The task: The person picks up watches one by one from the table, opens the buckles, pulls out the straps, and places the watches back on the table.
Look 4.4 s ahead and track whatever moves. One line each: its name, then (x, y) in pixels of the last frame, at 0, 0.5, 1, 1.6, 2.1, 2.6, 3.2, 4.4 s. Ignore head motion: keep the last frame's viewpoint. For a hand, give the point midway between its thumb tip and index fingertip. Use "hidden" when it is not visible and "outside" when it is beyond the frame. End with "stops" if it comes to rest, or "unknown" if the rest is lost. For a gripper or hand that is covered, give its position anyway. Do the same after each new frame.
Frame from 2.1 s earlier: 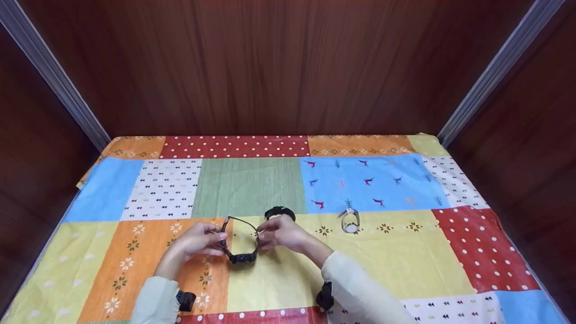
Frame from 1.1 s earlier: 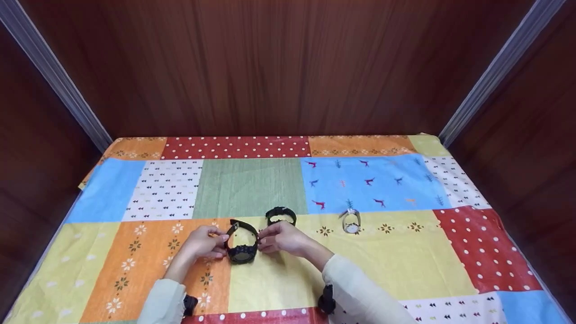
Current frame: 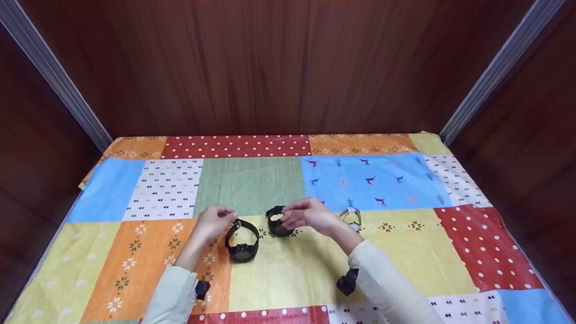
black wristwatch: (280, 228) (280, 228) (280, 228) (280, 228) (282, 227) (285, 225) (296, 220) (301, 213)
left hand: (242, 211) (259, 197) (271, 204) (273, 214) (273, 214) (276, 214) (284, 207) (288, 199)
right hand: (289, 211) (299, 206) (305, 208) (305, 215) (304, 218) (306, 214) (319, 207) (322, 197)

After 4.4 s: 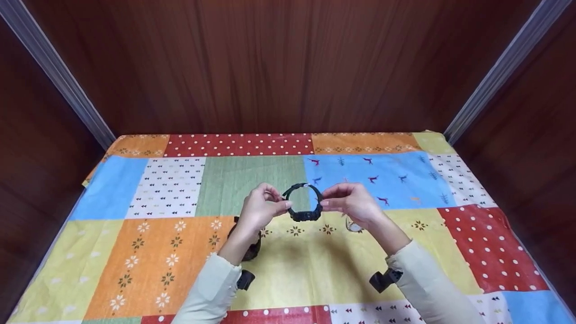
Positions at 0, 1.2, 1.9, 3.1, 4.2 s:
left hand: (290, 198) (299, 205) (301, 208) (313, 206) (303, 205)
right hand: (325, 197) (324, 207) (317, 205) stops

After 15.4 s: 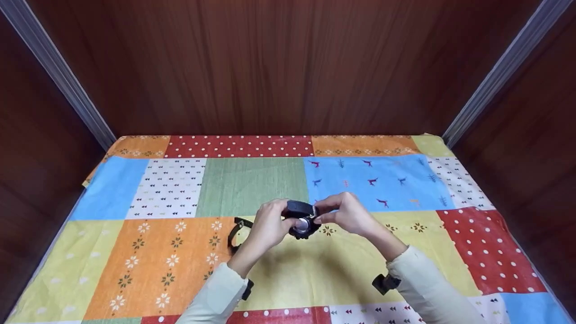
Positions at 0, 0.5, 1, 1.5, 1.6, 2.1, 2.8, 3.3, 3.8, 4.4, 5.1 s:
left hand: (304, 213) (305, 211) (302, 213) (299, 211) (299, 211) (299, 208) (297, 203) (298, 205) (299, 208) (298, 210) (296, 212)
right hand: (316, 213) (318, 213) (319, 212) (320, 211) (321, 210) (322, 209) (327, 205) (327, 205) (327, 209) stops

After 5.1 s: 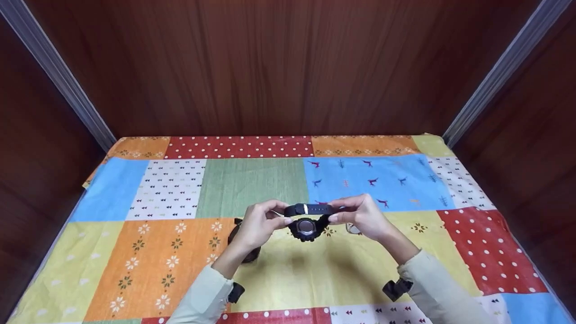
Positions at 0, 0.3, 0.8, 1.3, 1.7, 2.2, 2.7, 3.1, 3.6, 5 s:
left hand: (296, 212) (295, 212) (295, 211) (293, 211) (289, 206) (294, 203) (295, 199) (292, 207) (290, 207) (285, 204)
right hand: (331, 210) (331, 210) (333, 209) (332, 209) (338, 204) (336, 205) (326, 202) (319, 207) (317, 207) (323, 207)

